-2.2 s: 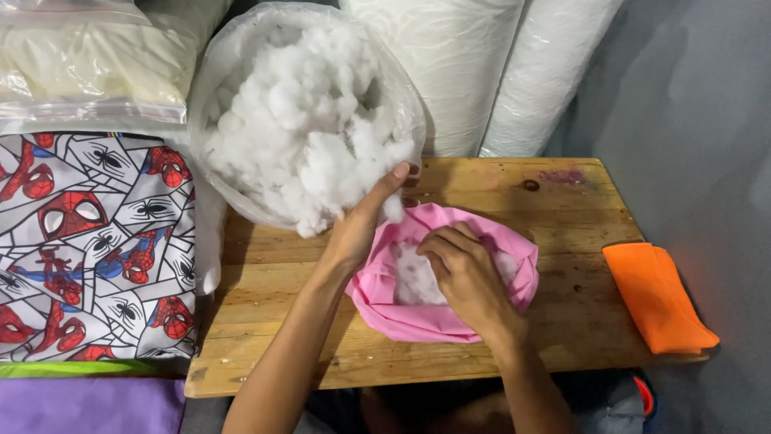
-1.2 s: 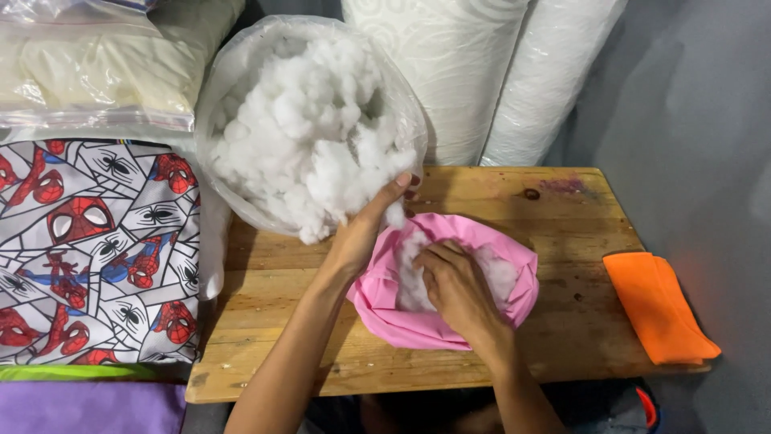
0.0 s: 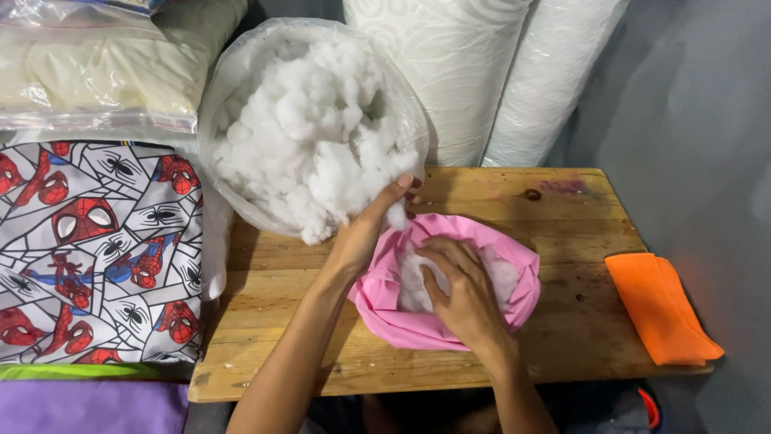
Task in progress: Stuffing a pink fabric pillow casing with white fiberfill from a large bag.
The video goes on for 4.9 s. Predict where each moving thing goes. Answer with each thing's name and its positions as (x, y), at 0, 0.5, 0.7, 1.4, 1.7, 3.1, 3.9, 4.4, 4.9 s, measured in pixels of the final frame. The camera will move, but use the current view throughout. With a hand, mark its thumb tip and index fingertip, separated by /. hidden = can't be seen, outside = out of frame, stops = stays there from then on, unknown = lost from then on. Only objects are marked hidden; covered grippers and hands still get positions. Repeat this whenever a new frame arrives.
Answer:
handful of white fiberfill: (359, 177) (368, 180) (395, 190) (363, 179) (402, 197) (418, 201) (401, 183) (411, 198) (364, 171)
left hand: (413, 180)/(384, 181) (425, 184)/(393, 188) (449, 214)/(417, 204) (418, 180)/(399, 190) (454, 218)/(443, 231) (445, 228)/(441, 231) (447, 189)/(438, 202) (452, 218)/(444, 204) (394, 166)/(398, 188)
right hand: (422, 266)/(413, 251) (453, 251)/(457, 240) (468, 245)/(502, 207) (515, 252)/(531, 235) (508, 242)/(519, 228) (469, 248)/(480, 235) (502, 241)/(514, 224) (420, 263)/(463, 209) (471, 259)/(482, 245)

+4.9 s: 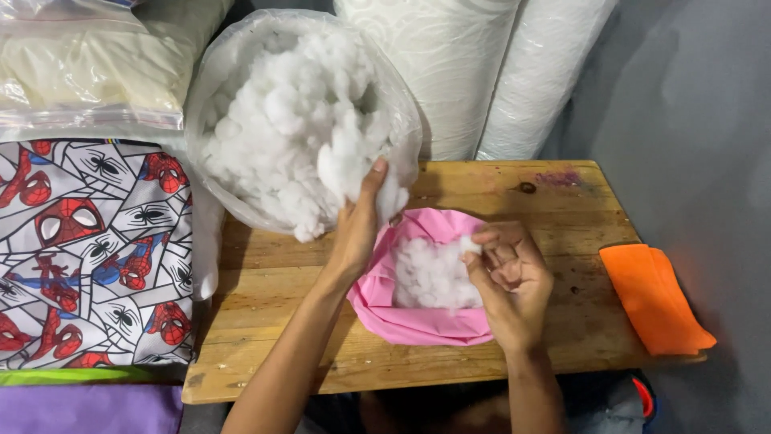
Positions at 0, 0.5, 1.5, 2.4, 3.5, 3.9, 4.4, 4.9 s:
handful of white fiberfill: (357, 166) (391, 184) (380, 174) (362, 171) (397, 192) (380, 183) (402, 189) (413, 210)
left hand: (387, 161)/(392, 183) (430, 180)/(423, 169) (411, 163)/(409, 183) (382, 164)/(408, 186) (426, 185)/(420, 194) (403, 159)/(397, 182) (424, 184)/(424, 182) (444, 245)/(419, 177)
right hand: (466, 254)/(477, 240) (415, 241)/(434, 215) (419, 246)/(446, 206) (427, 253)/(440, 240) (404, 253)/(449, 211) (414, 257)/(439, 233) (427, 248)/(441, 239) (453, 243)/(460, 229)

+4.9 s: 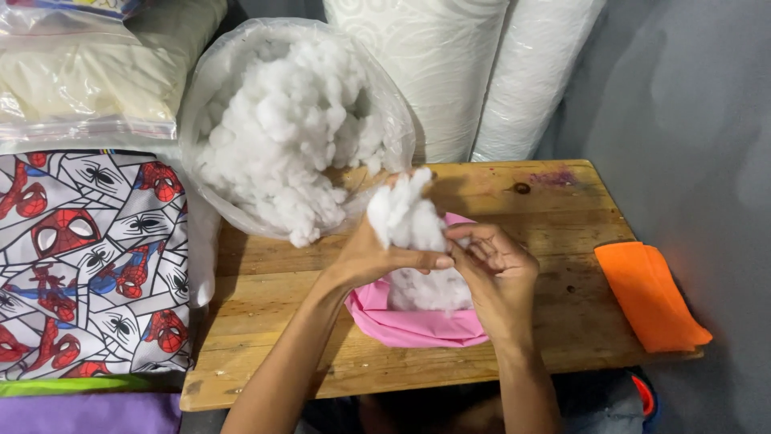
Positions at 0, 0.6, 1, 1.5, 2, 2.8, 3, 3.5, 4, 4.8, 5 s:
handful of white fiberfill: (405, 213) (349, 183) (383, 195) (393, 206) (341, 184) (392, 200) (392, 200) (362, 186) (393, 207) (360, 197) (374, 205)
left hand: (435, 247)/(411, 180) (401, 196)/(386, 182) (420, 212)/(401, 202) (451, 225)/(427, 204) (389, 166)/(373, 157) (422, 202)/(424, 198) (429, 207)/(428, 197) (399, 185)/(395, 194) (448, 233)/(439, 211) (423, 197)/(407, 176) (437, 209)/(417, 201)
right hand: (445, 245)/(451, 231) (500, 245)/(511, 233) (516, 233)/(523, 223) (431, 243)/(456, 214) (504, 239)/(516, 227) (424, 238)/(440, 206) (432, 235)/(437, 219) (527, 221)/(534, 209) (474, 230)/(478, 218) (452, 239)/(446, 225) (467, 218)/(469, 189)

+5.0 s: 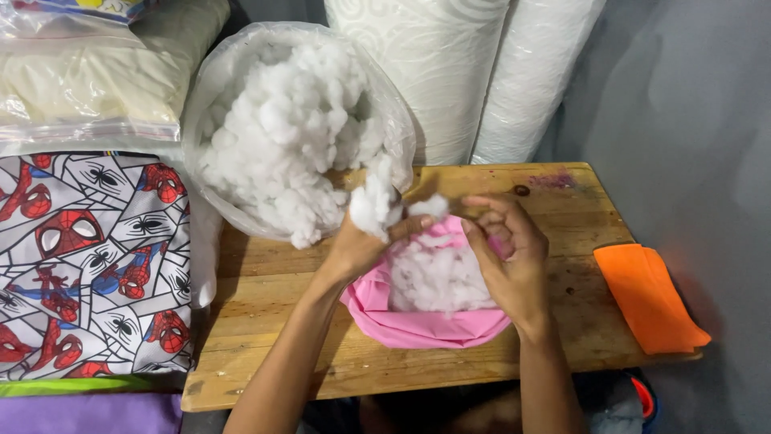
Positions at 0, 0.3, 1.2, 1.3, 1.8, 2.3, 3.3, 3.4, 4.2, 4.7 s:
handful of white fiberfill: (375, 206) (379, 209) (363, 200) (362, 199) (363, 199) (367, 201) (422, 235) (418, 230) (413, 250) (432, 263)
left hand: (437, 211)/(417, 203) (445, 230)/(420, 227) (423, 190)/(410, 204) (424, 192)/(410, 208) (419, 197)/(404, 190) (421, 200)/(406, 203) (437, 266)/(456, 217) (426, 260)/(445, 230) (409, 279)/(413, 255) (438, 286)/(451, 274)
right hand: (467, 219)/(469, 192) (447, 231)/(453, 213) (429, 283)/(418, 260) (430, 282)/(419, 247) (437, 315)/(430, 314) (433, 366)/(421, 326) (420, 347)/(438, 337) (430, 352)/(455, 351) (475, 306)/(471, 293) (455, 309)/(456, 293)

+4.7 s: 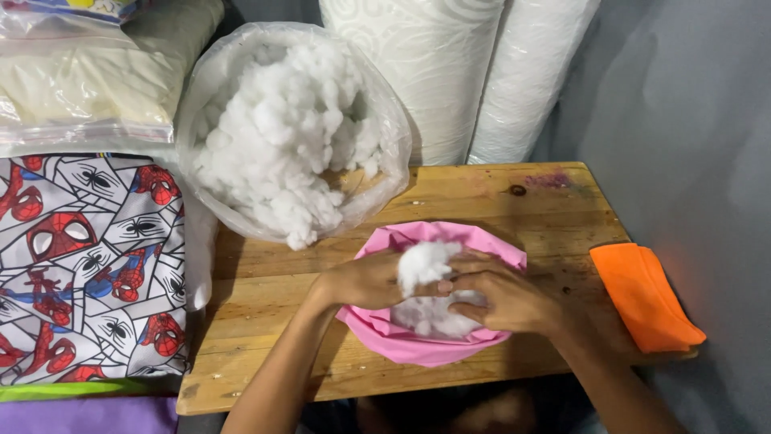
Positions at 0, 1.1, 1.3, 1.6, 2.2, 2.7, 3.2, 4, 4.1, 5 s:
handful of white fiberfill: (425, 264) (413, 299) (398, 294) (401, 290) (406, 280) (410, 277) (396, 291) (399, 292) (395, 283) (410, 257)
left hand: (431, 288)/(445, 275) (388, 317)/(385, 322) (387, 314)/(389, 292) (394, 312)/(412, 281) (395, 303)/(406, 276) (404, 304)/(410, 289) (386, 315)/(394, 291) (399, 319)/(405, 297) (408, 306)/(417, 287) (414, 286)/(420, 295)
right hand: (449, 310)/(451, 294) (424, 345)/(418, 346) (446, 331)/(459, 323) (449, 337)/(460, 326) (443, 314)/(455, 298) (443, 339)/(438, 334) (459, 334)/(459, 323) (444, 343)/(456, 335) (445, 332)/(446, 325) (433, 291)/(430, 210)

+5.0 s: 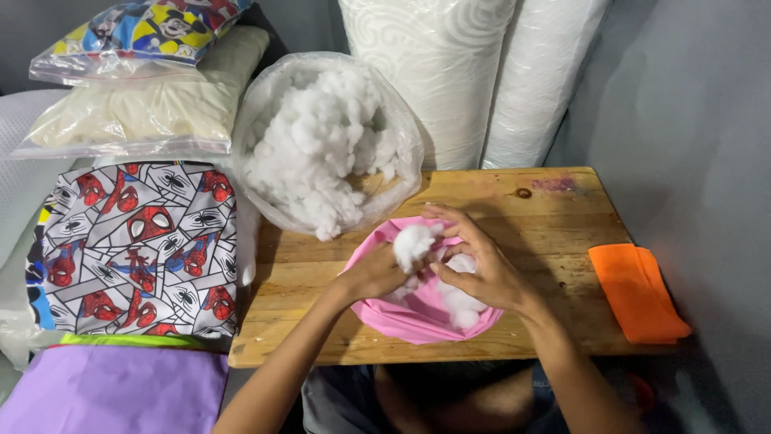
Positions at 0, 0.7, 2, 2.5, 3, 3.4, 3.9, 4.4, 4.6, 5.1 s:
handful of white fiberfill: (414, 245) (445, 245) (462, 245) (437, 252) (458, 258) (473, 277) (470, 257) (463, 246) (459, 251) (443, 254)
left hand: (416, 268)/(422, 277) (409, 272)/(403, 258) (424, 266)/(411, 246) (441, 265)/(420, 230) (393, 260)/(388, 237) (407, 266)/(417, 249) (381, 251)/(378, 236) (428, 311)/(429, 301) (440, 304)/(439, 292) (421, 263)/(414, 255)
right hand: (428, 271)/(428, 205) (461, 243)/(468, 229) (476, 248)/(480, 224) (443, 262)/(455, 239) (468, 255)/(465, 237) (473, 260)/(459, 266) (451, 254)/(453, 247) (442, 239)/(446, 238) (446, 249)/(450, 242) (433, 269)/(436, 235)

